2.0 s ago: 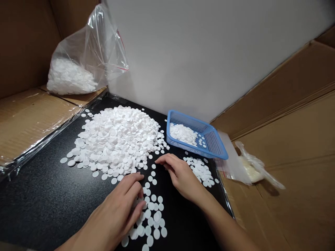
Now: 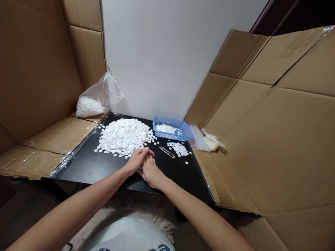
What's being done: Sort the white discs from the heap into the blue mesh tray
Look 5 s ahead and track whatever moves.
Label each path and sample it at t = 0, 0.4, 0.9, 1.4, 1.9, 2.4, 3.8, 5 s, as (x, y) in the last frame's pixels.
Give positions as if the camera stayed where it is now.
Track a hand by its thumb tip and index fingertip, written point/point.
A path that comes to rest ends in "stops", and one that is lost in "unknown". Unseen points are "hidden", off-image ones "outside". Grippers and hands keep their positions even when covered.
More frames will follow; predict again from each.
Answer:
handful of white discs: (150, 153) (155, 143) (160, 132) (162, 127) hidden hidden hidden hidden
small bunch of white discs: hidden hidden (150, 167) (149, 168) (148, 170) (145, 167) (154, 164) (156, 129)
left hand: (154, 151)/(154, 149) (150, 146)/(153, 151) (149, 149)/(155, 154) (153, 164)/(155, 169) (141, 173)/(144, 170) (139, 162)/(143, 163) (153, 163)/(150, 170) unknown
right hand: (136, 169)/(136, 152) (135, 165)/(135, 162) (153, 129)/(153, 136) (158, 125)/(159, 124) (146, 174)/(144, 168) (147, 166)/(145, 169) (149, 163)/(153, 164) (152, 129)/(151, 129)

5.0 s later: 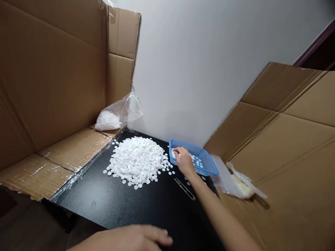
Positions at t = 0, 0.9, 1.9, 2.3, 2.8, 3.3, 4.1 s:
right hand: (171, 152)/(169, 151) (156, 196)/(153, 190) (153, 201)/(155, 204) (157, 200)/(157, 204) (156, 202)/(157, 203) (158, 199)/(160, 202) (154, 195)/(148, 193)

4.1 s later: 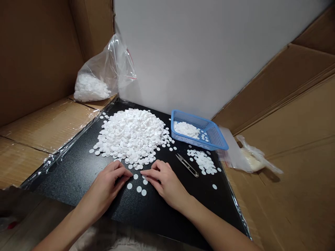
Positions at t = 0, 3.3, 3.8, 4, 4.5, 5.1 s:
left hand: (128, 175)/(132, 180) (123, 204)/(126, 204) (143, 191)/(144, 192) (143, 190)/(144, 191) (143, 182)/(144, 189) (121, 179)/(126, 183)
right hand: (148, 176)/(140, 174) (149, 175)/(145, 177) (150, 177)/(150, 180) (160, 168)/(159, 173) (165, 166)/(156, 166) (161, 171)/(148, 171)

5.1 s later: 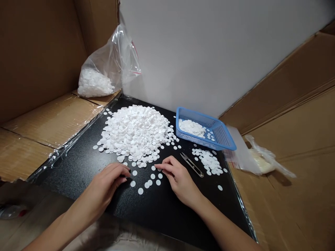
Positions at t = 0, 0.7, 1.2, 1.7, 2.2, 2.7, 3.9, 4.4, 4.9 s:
left hand: (125, 176)/(129, 180) (136, 168)/(139, 169) (138, 168)/(139, 173) (142, 172)/(144, 173) (139, 173)/(142, 175) (134, 172)/(134, 174) (127, 170)/(130, 175) (124, 173)/(133, 177) (135, 171)/(139, 178)
right hand: (165, 169)/(152, 168) (145, 166)/(145, 168) (154, 169)/(155, 173) (154, 170)/(153, 171) (165, 173)/(162, 171) (144, 171)/(144, 171) (222, 155)/(221, 159) (154, 169)/(150, 168) (150, 166)/(154, 171)

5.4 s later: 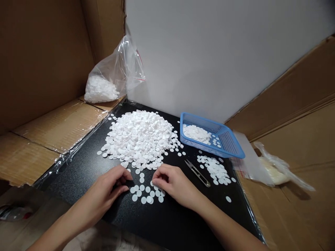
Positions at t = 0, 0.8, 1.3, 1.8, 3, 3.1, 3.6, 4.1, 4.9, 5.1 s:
left hand: (129, 182)/(131, 184) (130, 189)/(135, 187) (130, 187)/(146, 173) (131, 193)/(146, 171) (145, 177)/(147, 184) (144, 176)/(148, 181) (141, 170)/(147, 174) (146, 173)/(150, 178) (148, 168)/(147, 175) (149, 175)/(147, 181)
right hand: (154, 180)/(154, 184) (144, 174)/(140, 175) (154, 184)/(151, 187) (155, 182)/(148, 184) (157, 176)/(158, 179) (157, 176)/(156, 177) (158, 179)/(159, 180) (164, 174)/(161, 177) (157, 174)/(157, 177) (158, 176)/(159, 180)

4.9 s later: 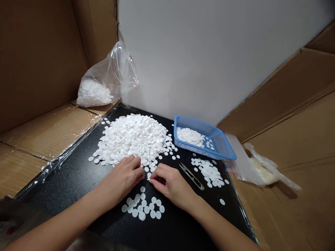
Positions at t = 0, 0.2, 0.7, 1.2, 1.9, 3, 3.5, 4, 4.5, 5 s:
metal thread snips: (192, 176) (192, 176) (192, 176) (192, 176) (192, 176) (192, 176) (192, 176) (192, 176) (184, 165) (180, 171)
single white disc: hidden hidden hidden hidden (154, 180) (146, 179) (151, 171) (152, 181) (159, 179) (167, 174)
left hand: (142, 174)/(141, 181) (142, 181)/(141, 188) (138, 183)/(139, 192) (130, 178)/(136, 182) (138, 178)/(142, 183) (148, 179)/(145, 179) (157, 174)/(156, 165) (122, 236)/(116, 243) (168, 180)/(163, 179) (173, 172)/(169, 172)
right hand: (151, 180)/(151, 183) (152, 182)/(153, 186) (158, 177)/(160, 182) (157, 176)/(155, 178) (156, 179)/(155, 180) (150, 178)/(147, 180) (153, 172)/(150, 177) (150, 176)/(153, 180) (180, 168)/(182, 170) (185, 171)/(175, 158)

